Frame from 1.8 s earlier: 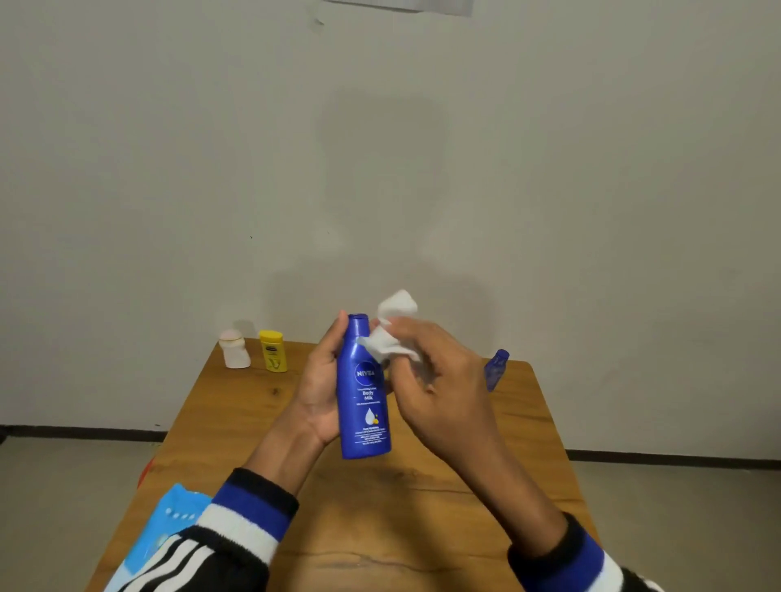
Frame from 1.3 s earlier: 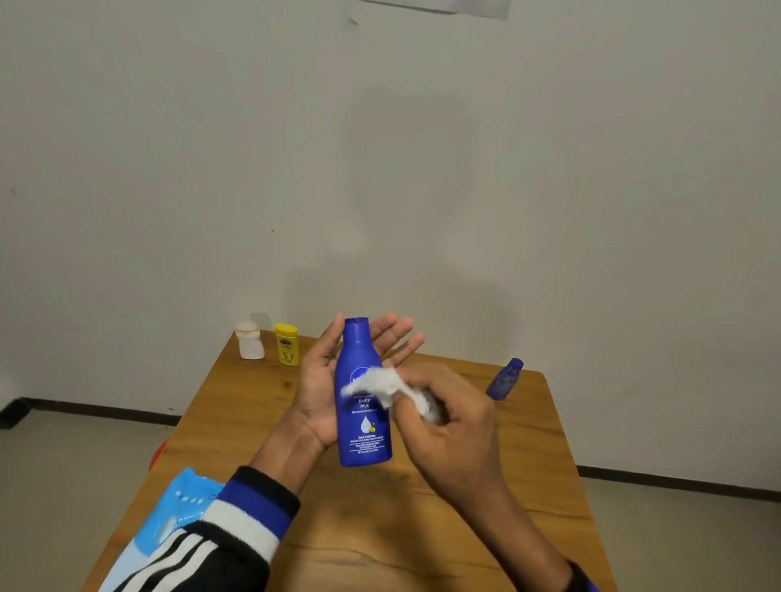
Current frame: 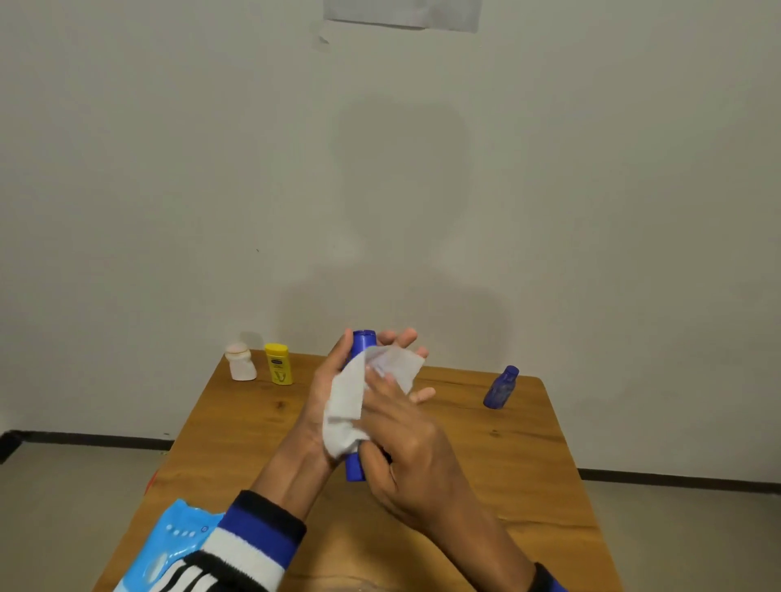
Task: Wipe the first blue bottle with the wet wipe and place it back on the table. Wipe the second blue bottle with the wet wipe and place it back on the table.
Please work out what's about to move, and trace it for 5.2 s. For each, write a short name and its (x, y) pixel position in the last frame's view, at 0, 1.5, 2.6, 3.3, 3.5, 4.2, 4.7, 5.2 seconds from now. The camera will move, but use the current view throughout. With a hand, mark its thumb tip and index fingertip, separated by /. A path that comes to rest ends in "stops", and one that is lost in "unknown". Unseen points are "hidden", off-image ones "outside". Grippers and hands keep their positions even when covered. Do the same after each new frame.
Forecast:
blue Nivea lotion bottle: (359, 406) (359, 423) (431, 393) (463, 378) (465, 382) (458, 383) (458, 388) (460, 389)
white wet wipe: (364, 393) (428, 346) (520, 465) (604, 455) (600, 442) (578, 411) (576, 393) (581, 399)
left hand: (360, 331)/(405, 339) (403, 415)/(411, 392) (446, 384)/(441, 359) (474, 371)/(470, 350) (475, 375)/(469, 354) (464, 382)/(463, 363) stops
right hand: (370, 431)/(343, 401) (479, 369)/(441, 338) (537, 459)/(522, 452) (612, 450)/(605, 443) (610, 436)/(603, 429) (590, 408)/(583, 394) (589, 389)/(581, 377) (596, 394)/(585, 382)

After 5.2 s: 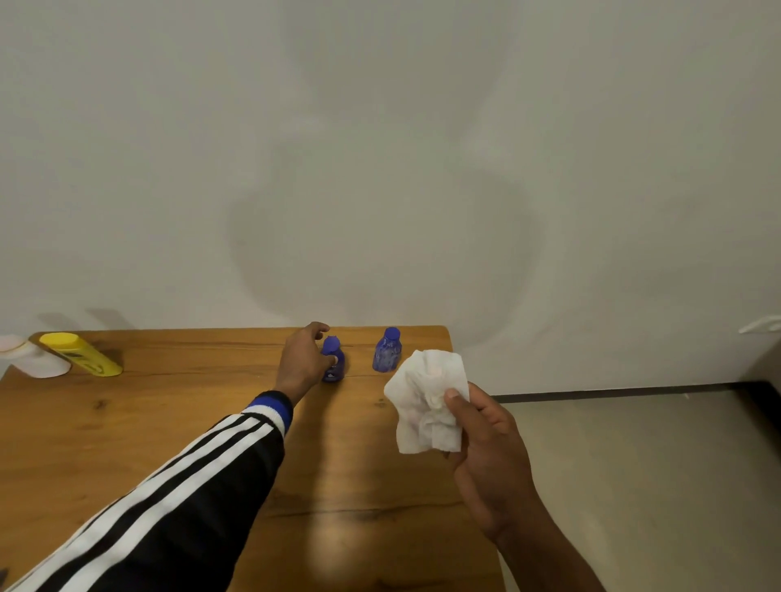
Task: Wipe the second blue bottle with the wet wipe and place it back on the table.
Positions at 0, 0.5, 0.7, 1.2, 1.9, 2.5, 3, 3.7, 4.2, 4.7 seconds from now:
blue lotion bottle with plain front: (387, 350) (387, 350) (397, 350) (396, 403) (152, 511) outside outside outside outside outside
white wet wipe: (428, 400) (442, 406) (466, 409) (478, 420) (23, 508) outside outside outside outside outside
left hand: (333, 361)/(325, 331) (375, 347)/(385, 315) (406, 358)/(408, 324) (388, 394)/(380, 364) (2, 462)/(84, 443) outside outside outside outside outside
right hand: (448, 392)/(438, 374) (467, 398)/(457, 379) (490, 402)/(483, 386) (500, 413)/(489, 392) (49, 537)/(2, 512) outside outside outside outside outside

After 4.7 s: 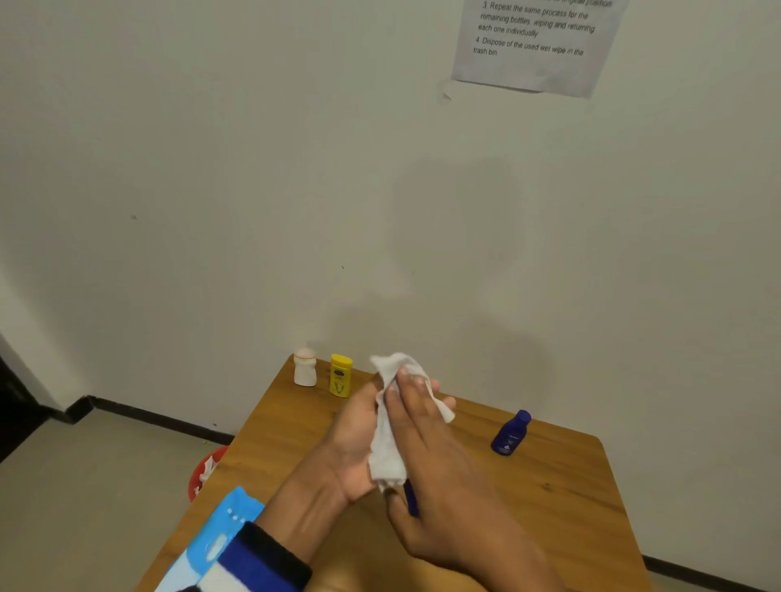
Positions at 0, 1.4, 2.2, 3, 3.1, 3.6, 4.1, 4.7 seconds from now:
blue lotion bottle with plain front: (405, 446) (405, 435) (379, 401) (415, 430) (415, 431) (450, 475) (484, 516) (498, 533)
white wet wipe: (398, 413) (416, 396) (387, 448) (417, 408) (419, 428) (478, 478) (522, 440) (511, 487)
left hand: (401, 365)/(437, 387) (411, 390)/(441, 398) (369, 358)/(406, 370) (399, 371)/(448, 405) (402, 370)/(452, 413) (458, 466)/(464, 439) (502, 519)/(494, 467) (537, 549)/(531, 484)
right hand: (388, 486)/(393, 384) (411, 411)/(414, 362) (369, 484)/(369, 436) (384, 452)/(400, 393) (376, 472)/(394, 405) (494, 436)/(477, 423) (529, 442)/(498, 434) (513, 461)/(526, 478)

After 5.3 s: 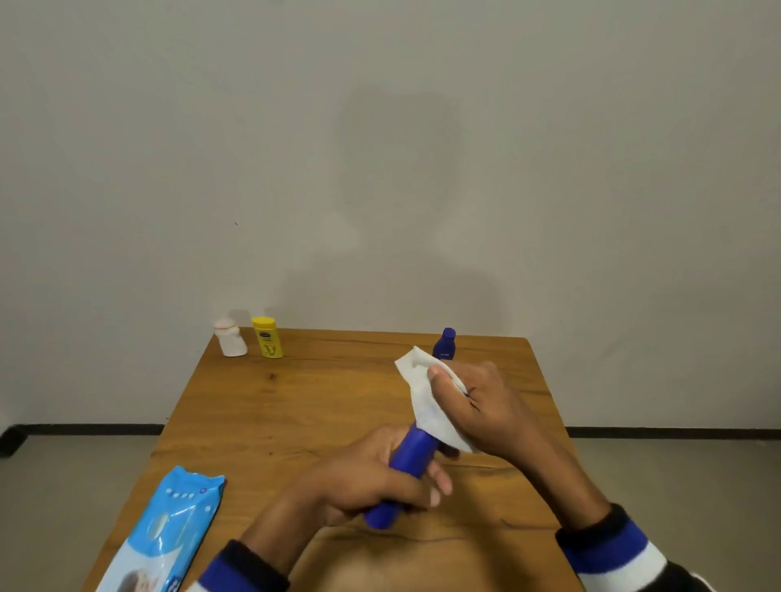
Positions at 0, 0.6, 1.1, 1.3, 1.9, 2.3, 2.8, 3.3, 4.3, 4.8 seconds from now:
blue lotion bottle with plain front: (411, 459) (420, 458) (436, 427) (422, 425) (431, 433) (418, 423) (420, 445) (400, 427) (385, 425) (377, 449)
white wet wipe: (430, 394) (442, 401) (495, 347) (532, 324) (514, 363) (514, 360) (427, 373) (485, 349) (408, 366) (391, 384)
left hand: (437, 490)/(452, 455) (438, 490)/(444, 458) (456, 459)/(435, 423) (442, 450)/(422, 418) (466, 433)/(444, 377) (447, 429)/(432, 375) (464, 453)/(453, 411) (444, 447)/(415, 398) (425, 444)/(409, 394) (359, 375)/(417, 409)
right hand: (428, 369)/(437, 403) (442, 374)/(446, 405) (520, 319)/(509, 351) (555, 321)/(553, 302) (538, 382)/(550, 336) (537, 371)/(513, 364) (450, 405)/(434, 382) (492, 345)/(487, 335) (420, 362)/(412, 351) (412, 388)/(399, 373)

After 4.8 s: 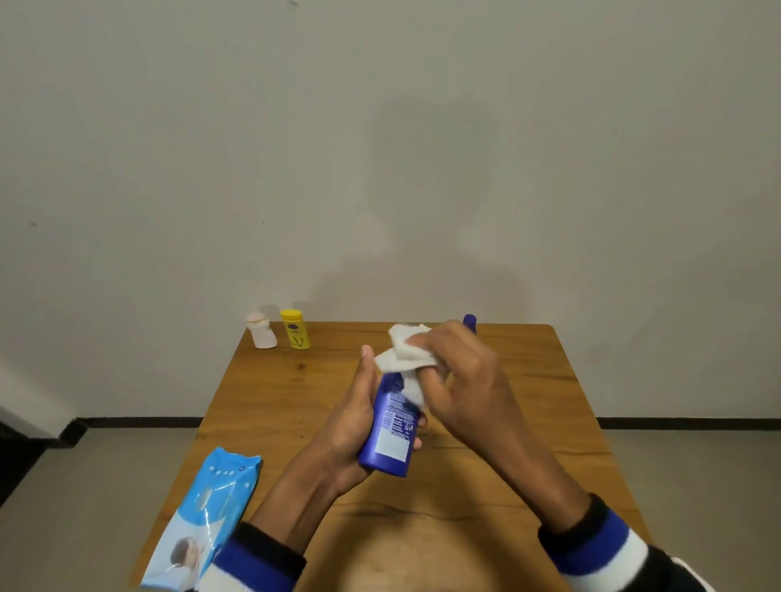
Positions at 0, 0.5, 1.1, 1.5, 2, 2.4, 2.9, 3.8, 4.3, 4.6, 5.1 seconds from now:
blue lotion bottle with plain front: (395, 415) (389, 404) (340, 374) (413, 405) (377, 416) (351, 472) (362, 520) (409, 355) (369, 339) (365, 359) (349, 397)
white wet wipe: (408, 355) (444, 347) (396, 508) (412, 360) (450, 408) (349, 549) outside (476, 407) (388, 358) (429, 365) (368, 345)
left hand: (377, 346)/(433, 379) (376, 369)/(416, 369) (325, 322)/(372, 326) (383, 345)/(420, 347) (355, 337)/(396, 372) (331, 405)/(374, 430) (334, 440)/(375, 455) (391, 299)/(420, 308) (357, 295)/(390, 296) (360, 302)/(391, 308) (393, 373)/(396, 347)
right hand: (427, 359)/(415, 345) (455, 331)/(458, 329) (414, 475)/(390, 454) (432, 378)/(405, 347) (473, 395)/(451, 372) outside/(319, 577) outside (482, 394)/(450, 374) (362, 378)/(363, 344) (445, 344)/(418, 326) (365, 348)/(358, 335)

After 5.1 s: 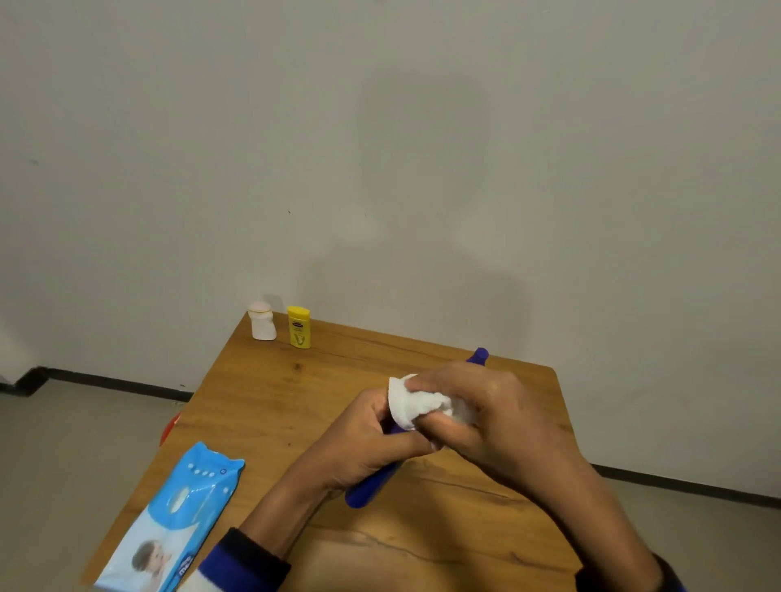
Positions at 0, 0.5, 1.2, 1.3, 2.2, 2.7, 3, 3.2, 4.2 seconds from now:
blue lotion bottle with plain front: (387, 454) (426, 460) (472, 463) (465, 465) (547, 432) (556, 408) (547, 369) (542, 367) (528, 374)
white wet wipe: (419, 402) (503, 355) (473, 402) (453, 418) (545, 425) (559, 406) (552, 367) (545, 363) (534, 372)
left hand: (437, 434)/(448, 409) (451, 437)/(466, 403) (488, 445)/(486, 431) (471, 448)/(472, 444) (521, 426)/(531, 384) (538, 428)/(517, 367) (484, 389)/(484, 376) (465, 390)/(467, 390) (459, 399)/(463, 398)
right hand: (419, 409)/(405, 385) (518, 367)/(493, 343) (527, 431)/(474, 383) (495, 458)/(442, 400) (524, 441)/(520, 400) (536, 411)/(539, 393) (539, 376)/(539, 356) (536, 373)/(535, 357) (526, 384)/(526, 362)

